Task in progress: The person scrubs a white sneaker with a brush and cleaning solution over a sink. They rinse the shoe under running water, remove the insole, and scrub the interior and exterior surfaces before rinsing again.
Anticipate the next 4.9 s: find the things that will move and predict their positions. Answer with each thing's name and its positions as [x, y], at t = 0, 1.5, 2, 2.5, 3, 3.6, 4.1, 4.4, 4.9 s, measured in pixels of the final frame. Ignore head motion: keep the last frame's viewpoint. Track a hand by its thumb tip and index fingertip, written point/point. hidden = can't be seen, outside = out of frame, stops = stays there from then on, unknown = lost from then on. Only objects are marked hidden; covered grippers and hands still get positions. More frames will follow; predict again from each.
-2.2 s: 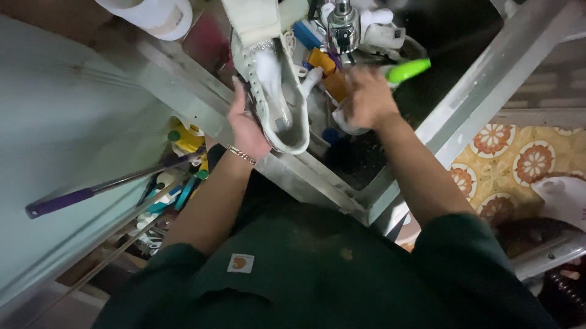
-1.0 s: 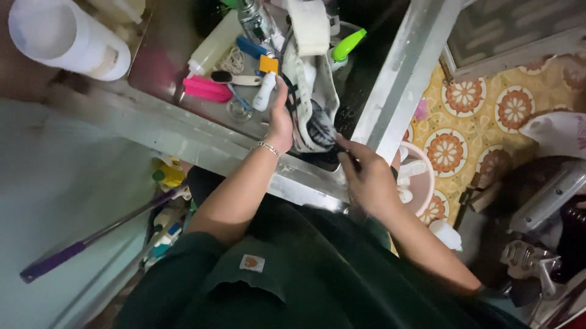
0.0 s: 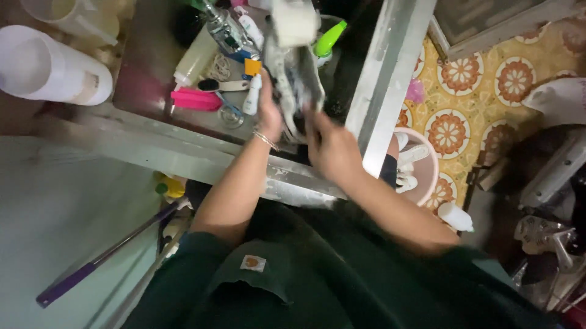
white sneaker with black stripes: [293, 71] [300, 89] [291, 87] [279, 78] [272, 73] [269, 74] [273, 74] [271, 74] [294, 95]
black scrubbing brush: [303, 91] [312, 89] [308, 85] [300, 101] [292, 118] [291, 105] [290, 121] [288, 117] [316, 92]
left hand: [271, 66]/[271, 58] [266, 81]/[271, 76] [263, 82]/[277, 74] [255, 80]/[273, 75] [249, 79]/[258, 85] [246, 79]/[256, 68] [249, 77]/[267, 76] [245, 75]/[257, 71] [262, 85]/[264, 78]
right hand: [310, 125]/[305, 114] [316, 123]/[311, 110] [315, 119]/[308, 106] [308, 116]/[300, 102] [303, 119]/[303, 123] [302, 119]/[297, 100] [312, 130]/[299, 102] [310, 133]/[298, 107] [334, 123]/[326, 112]

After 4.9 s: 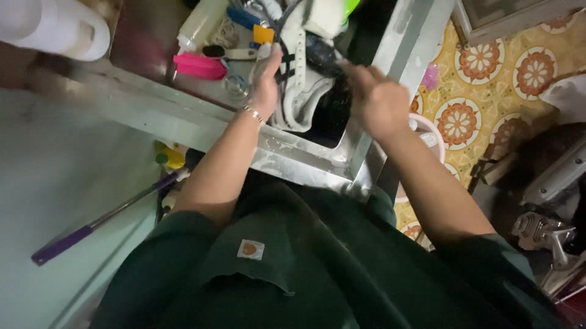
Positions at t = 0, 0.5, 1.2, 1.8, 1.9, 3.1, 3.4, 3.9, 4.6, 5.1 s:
white sneaker with black stripes: [304, 62] [308, 69] [317, 145] [285, 166] [295, 162] [290, 168] [292, 167] [274, 161] [269, 158] [288, 165]
black scrubbing brush: [328, 58] [310, 114] [326, 135] [266, 159] [299, 150] [266, 163] [278, 165] [250, 160] [243, 158] [269, 163]
left hand: [270, 47]/[273, 42] [283, 47]/[288, 43] [313, 106]/[301, 121] [274, 171]/[270, 123] [273, 170]/[268, 130] [270, 169]/[267, 136] [272, 169]/[270, 137] [268, 168]/[265, 135] stops
right hand: [345, 94]/[338, 81] [339, 108]/[337, 107] [365, 114]/[342, 117] [313, 156]/[308, 154] [338, 158]/[327, 154] [322, 159]/[298, 147] [325, 166]/[300, 150] [308, 171]/[286, 152] [298, 166]/[277, 149] [318, 171]/[295, 154]

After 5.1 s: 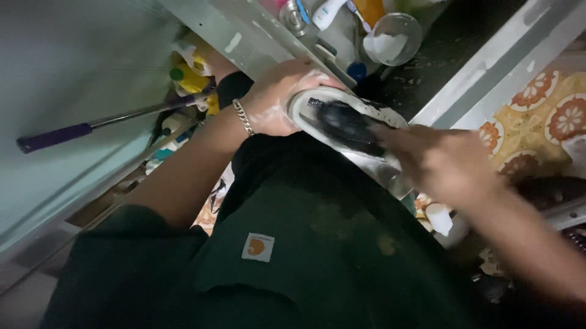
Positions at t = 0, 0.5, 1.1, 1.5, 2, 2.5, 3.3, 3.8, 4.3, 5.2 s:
white sneaker with black stripes: [355, 135] [350, 129] [262, 61] [248, 48] [253, 46] [255, 39] [231, 42] [244, 39] [202, 10] [206, 12]
black scrubbing brush: [353, 128] [339, 120] [376, 33] [329, 54] [329, 54] [329, 54] [329, 54] [329, 54] [329, 54] hidden
clear measuring jug: hidden hidden hidden hidden hidden outside [245, 8] outside outside outside
blue and white toothbrush: [302, 12] [302, 12] [302, 12] [302, 12] [302, 12] [302, 12] [302, 12] [302, 12] [302, 12] outside
left hand: [326, 130]/[343, 91] [331, 126]/[344, 87] [226, 47]/outside [209, 31]/outside [219, 29]/outside [225, 27]/outside [213, 23]/outside outside outside outside
right hand: [383, 153]/[367, 125] [384, 149]/[388, 141] [399, 59]/[394, 43] outside outside outside [259, 43]/[288, 9] outside outside [337, 4]/[334, 13]

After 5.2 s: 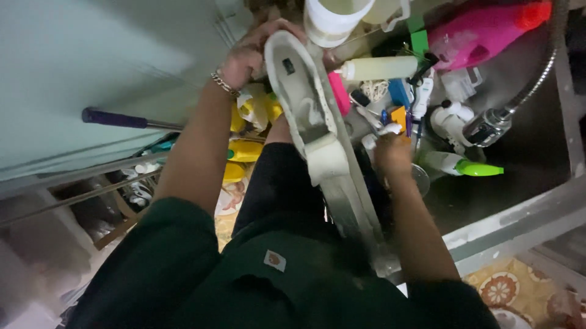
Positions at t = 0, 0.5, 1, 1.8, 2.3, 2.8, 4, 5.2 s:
white sneaker with black stripes: [307, 108] [312, 111] [333, 135] [386, 124] [388, 106] [384, 105] [385, 118] [385, 120]
blue and white toothbrush: [385, 121] [424, 159] [376, 146] [460, 134] [411, 168] [403, 168] [434, 171] [412, 169]
left hand: [273, 69]/[298, 41] [280, 105]/[290, 53] [314, 172]/[286, 136] [353, 115]/[380, 122] [356, 103]/[358, 99] [357, 102]/[364, 92] [352, 125]/[360, 101] [358, 112]/[363, 87]
right hand: [380, 137]/[375, 139] [413, 173]/[404, 186] [325, 163]/[347, 166] [417, 163]/[425, 159] [423, 182]/[427, 166] [424, 181]/[421, 172] [448, 186]/[439, 181] [429, 182]/[424, 176]

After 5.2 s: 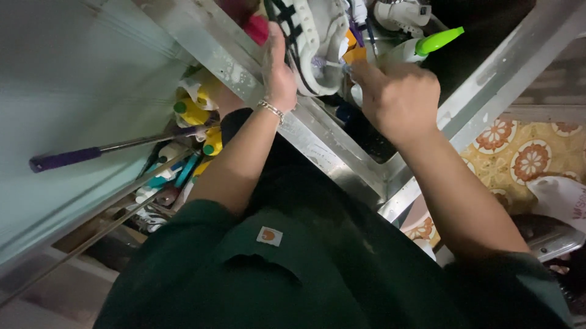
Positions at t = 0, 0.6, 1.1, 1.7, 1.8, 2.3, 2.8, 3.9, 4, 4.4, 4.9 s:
white sneaker with black stripes: [311, 37] [310, 36] [308, 38] [312, 40] [310, 38] [304, 42] [297, 45] [301, 39] [302, 38] [308, 35] [302, 26]
blue and white toothbrush: [337, 66] [331, 83] [335, 83] [340, 65] [340, 62] [336, 97] [360, 91] [332, 92] [338, 79] outside [335, 27]
left hand: [276, 40]/[276, 14] [272, 37]/[274, 18] [293, 56]/[274, 29] [290, 62]/[279, 32] [289, 54]/[277, 28] [283, 65]/[262, 47] [271, 65]/[255, 43] [280, 60]/[264, 39] [269, 54]/[266, 35] [272, 45]/[284, 28] [270, 31]/[280, 23]
right hand: [370, 74]/[363, 71] [344, 94]/[347, 96] [349, 97]/[353, 94] [352, 85]/[357, 84] [354, 81]/[360, 79] [355, 105]/[359, 111] [379, 104]/[379, 100] [350, 101]/[347, 99] [367, 94]/[358, 89] [367, 40]/[357, 10] [365, 59]/[358, 53]

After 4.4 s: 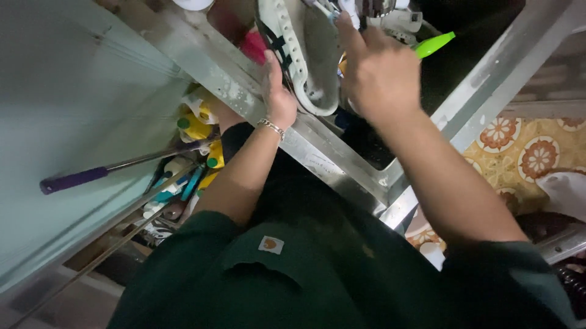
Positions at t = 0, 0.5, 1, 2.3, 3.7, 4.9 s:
white sneaker with black stripes: [300, 48] [293, 41] [311, 39] [304, 38] [333, 40] outside
spray bottle with green trigger: [428, 47] [428, 47] [428, 47] [361, 130] [434, 58] [419, 67]
blue and white toothbrush: [328, 13] [323, 41] hidden hidden hidden hidden
left hand: [265, 60]/[277, 42] [262, 47]/[273, 38] [279, 43]/[299, 40] [279, 32]/[320, 39] [302, 44]/[321, 50] [265, 73]/[260, 57]
right hand: [355, 51]/[343, 24] [354, 69]/[347, 64] [358, 111]/[360, 96] [336, 127]/[350, 115] [394, 49]/[423, 18] [338, 43]/[337, 40]

